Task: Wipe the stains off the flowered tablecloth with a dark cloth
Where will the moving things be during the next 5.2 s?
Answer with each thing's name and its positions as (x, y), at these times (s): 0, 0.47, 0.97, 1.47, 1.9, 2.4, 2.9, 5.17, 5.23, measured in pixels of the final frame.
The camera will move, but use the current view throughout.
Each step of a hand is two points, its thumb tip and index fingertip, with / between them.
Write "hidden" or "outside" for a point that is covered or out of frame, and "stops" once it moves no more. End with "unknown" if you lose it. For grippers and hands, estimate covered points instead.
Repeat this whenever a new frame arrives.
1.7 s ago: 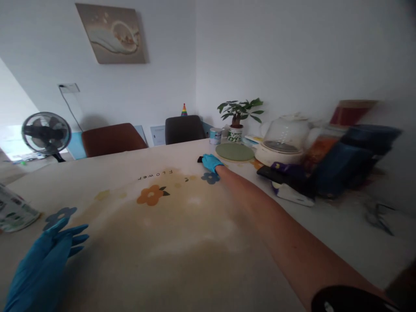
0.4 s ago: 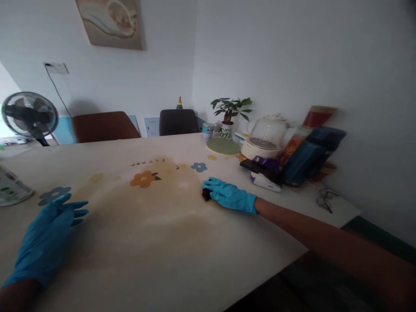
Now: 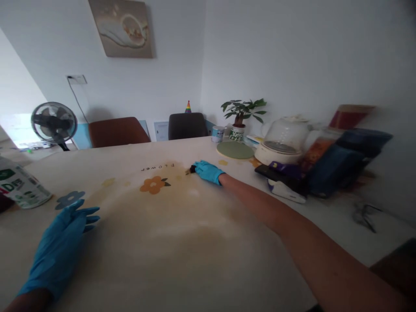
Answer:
small dark cloth: (193, 169) (184, 156) (187, 173) (219, 191) (221, 208) (195, 172) (190, 155) hidden hidden
right hand: (196, 171)/(190, 170) (182, 162)/(182, 158) (191, 175)/(183, 173) (225, 191)/(217, 184) (231, 219)/(217, 208) (198, 175)/(192, 171) (188, 158)/(189, 155) unknown

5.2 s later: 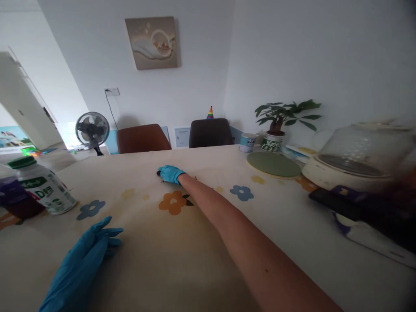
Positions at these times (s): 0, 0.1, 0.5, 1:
small dark cloth: hidden hidden (209, 164) (229, 183)

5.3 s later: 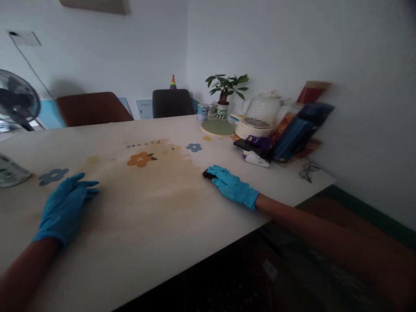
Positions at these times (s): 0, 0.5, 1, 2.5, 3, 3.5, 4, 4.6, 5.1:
small dark cloth: (208, 175) (187, 179) (167, 142) (128, 208) (122, 219) (114, 232) (98, 235) (45, 268) outside
left hand: (86, 189)/(87, 175) (85, 188)/(83, 173) (82, 186)/(80, 172) (58, 184)/(51, 172) (14, 182)/(3, 172) unknown
right hand: (212, 180)/(204, 172) (191, 186)/(182, 179) (166, 145)/(164, 143) (134, 212)/(121, 214) (49, 227)/(38, 234) (127, 226)/(106, 241) (104, 241)/(89, 247) outside (13, 286)/outside

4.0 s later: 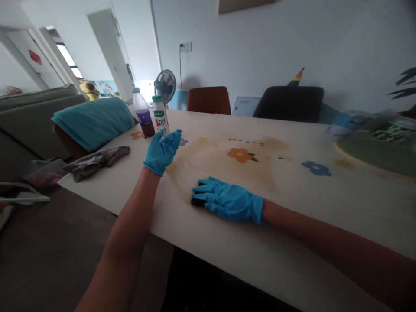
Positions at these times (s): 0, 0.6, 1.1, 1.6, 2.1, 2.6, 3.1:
small dark cloth: (198, 199) (169, 197) (146, 196) (181, 214) (131, 197) (136, 173) (199, 213)
left hand: (163, 131)/(171, 128) (140, 126)/(150, 122) (126, 122)/(130, 118) (111, 156)/(119, 150) (92, 159)/(98, 151) (98, 161)/(103, 153) (100, 162)/(104, 155)
right hand: (203, 208)/(190, 203) (148, 176)/(140, 174) (155, 196)/(140, 198) (190, 216)/(174, 224) (141, 195)/(126, 197) (141, 173)/(133, 171) (206, 217)/(190, 216)

